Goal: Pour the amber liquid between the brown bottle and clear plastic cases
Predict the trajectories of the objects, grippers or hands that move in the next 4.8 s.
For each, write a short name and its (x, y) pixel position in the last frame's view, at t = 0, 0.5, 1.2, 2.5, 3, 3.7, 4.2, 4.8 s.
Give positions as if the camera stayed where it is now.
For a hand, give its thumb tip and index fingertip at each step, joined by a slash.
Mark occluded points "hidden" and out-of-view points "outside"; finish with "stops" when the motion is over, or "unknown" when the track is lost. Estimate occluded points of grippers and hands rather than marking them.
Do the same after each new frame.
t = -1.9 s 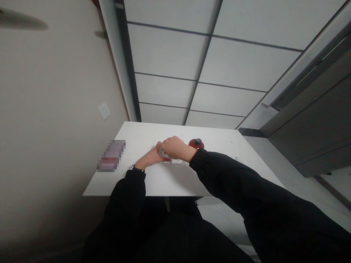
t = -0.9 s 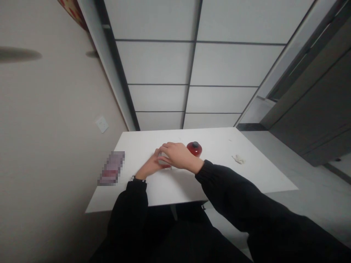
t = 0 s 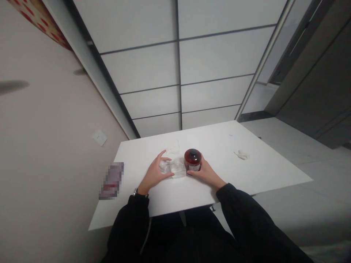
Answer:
brown bottle: (192, 161) (196, 167) (197, 168) (198, 168) (197, 169) (197, 168) (199, 171) (199, 173)
small black bottle cap: (194, 153) (197, 161) (199, 160) hidden hidden (191, 155) (194, 160) (203, 161)
clear square plastic container: (166, 169) (168, 177) (165, 179) stops
clear square plastic container: (179, 167) (181, 175) stops
white pump dispenser top: (164, 166) (166, 174) hidden hidden hidden (163, 176) stops
white pump dispenser top: (178, 164) (181, 172) stops
left hand: (173, 174)/(166, 151) (176, 186)/(163, 155) (200, 162)/(204, 164) (205, 163)/(199, 159) (204, 158)/(192, 157) (191, 158)/(195, 155) (194, 157)/(197, 155) (193, 152)/(197, 148)
right hand: (187, 172)/(190, 154) (190, 180)/(193, 160) (191, 179)/(192, 159) (191, 178)/(193, 161) (191, 179)/(193, 159) (192, 178)/(193, 161) (194, 174)/(194, 159) (192, 179)/(195, 160)

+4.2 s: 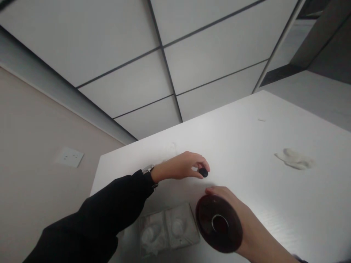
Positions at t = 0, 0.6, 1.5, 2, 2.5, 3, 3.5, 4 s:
brown bottle: (218, 223) (217, 217) stops
small black bottle cap: (203, 172) (215, 175) stops
left hand: (202, 179)/(208, 173) (199, 178)/(207, 167) (150, 254)/(155, 222) (159, 245)/(152, 230) (167, 255)/(151, 228) outside/(135, 221) (152, 164)/(154, 163) (157, 162)/(155, 157)
right hand: (209, 227)/(204, 193) (206, 231)/(206, 186) (212, 189)/(203, 176) (262, 230)/(262, 215) outside outside (172, 149)/(170, 149) (154, 159)/(153, 160)

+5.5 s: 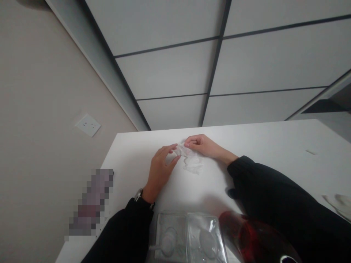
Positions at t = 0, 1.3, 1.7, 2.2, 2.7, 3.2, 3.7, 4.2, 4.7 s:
left hand: (178, 155)/(178, 146) (176, 160)/(184, 156) (181, 166)/(186, 160) (179, 163)/(181, 152) (177, 150)/(176, 150) (174, 145)/(173, 142) (183, 171)/(187, 166) (181, 163)/(184, 152) (182, 166)/(183, 150)
right hand: (183, 146)/(184, 150) (187, 143)/(179, 136) (194, 145)/(186, 141) (192, 157)/(189, 156) (191, 167)/(184, 168) (192, 169)/(186, 171) (190, 162)/(183, 153) (190, 167)/(182, 152) (190, 163)/(183, 151)

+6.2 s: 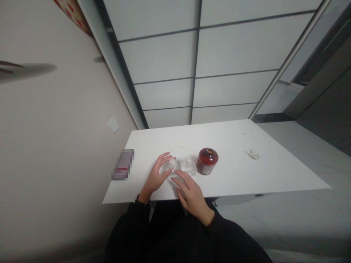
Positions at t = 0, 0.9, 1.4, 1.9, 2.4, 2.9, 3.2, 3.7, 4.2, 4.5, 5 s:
white pump dispenser top: (169, 164) (165, 153) (159, 150) (169, 132) (171, 134) (174, 135) stops
left hand: (172, 168)/(170, 155) (168, 156)/(165, 146) (162, 152)/(158, 144) (174, 131)/(169, 127) (174, 132)/(172, 129) (189, 162)/(197, 157) (189, 162)/(194, 154) (193, 166)/(199, 149) (186, 160)/(197, 151) (189, 162)/(192, 151) (189, 160)/(194, 152)
right hand: (179, 188)/(170, 179) (179, 190)/(171, 185) (179, 189)/(171, 186) (181, 189)/(172, 185) (180, 188)/(171, 184) (190, 185)/(182, 180) (190, 185)/(183, 183) stops

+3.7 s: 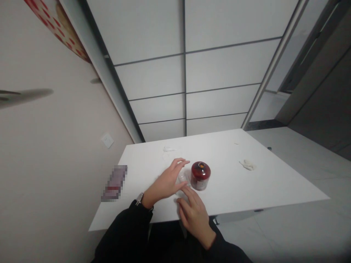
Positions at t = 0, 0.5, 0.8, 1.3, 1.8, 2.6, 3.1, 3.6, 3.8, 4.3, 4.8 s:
clear square plastic container: (166, 184) (166, 184) (166, 184) (166, 184) (166, 184) (166, 184) (166, 184) (166, 184) (166, 183) (168, 180) (169, 177)
white pump dispenser top: (182, 175) (182, 176) (179, 175) (181, 175) (172, 166) (168, 150) (168, 154) stops
left hand: (186, 182)/(191, 164) (178, 177)/(189, 166) (182, 179)/(185, 166) (182, 176)/(187, 167) (177, 166)/(177, 161) (168, 145)/(166, 148) (168, 151)/(168, 152) (170, 196)/(168, 168) (172, 192)/(168, 168) (174, 189)/(171, 166) (176, 183)/(172, 162)

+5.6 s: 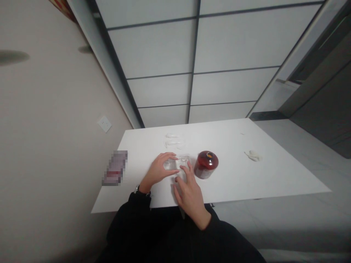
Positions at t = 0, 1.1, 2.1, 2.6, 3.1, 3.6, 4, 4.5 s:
brown bottle: (206, 164) (206, 164) (188, 182) stops
clear square plastic container: (170, 164) (167, 165) (164, 175) (166, 175) stops
left hand: (179, 170)/(178, 161) (171, 175)/(163, 152) (167, 188)/(159, 158) (170, 188)/(162, 162) (173, 187)/(167, 160) (174, 187)/(171, 160) (176, 188)/(174, 159) (175, 189)/(176, 159)
right hand: (177, 183)/(174, 181) (207, 184)/(208, 185) (184, 195)/(191, 170) (183, 196)/(191, 167) (184, 196)/(192, 166) (183, 195)/(191, 166) (183, 196)/(187, 169) (183, 196)/(187, 169)

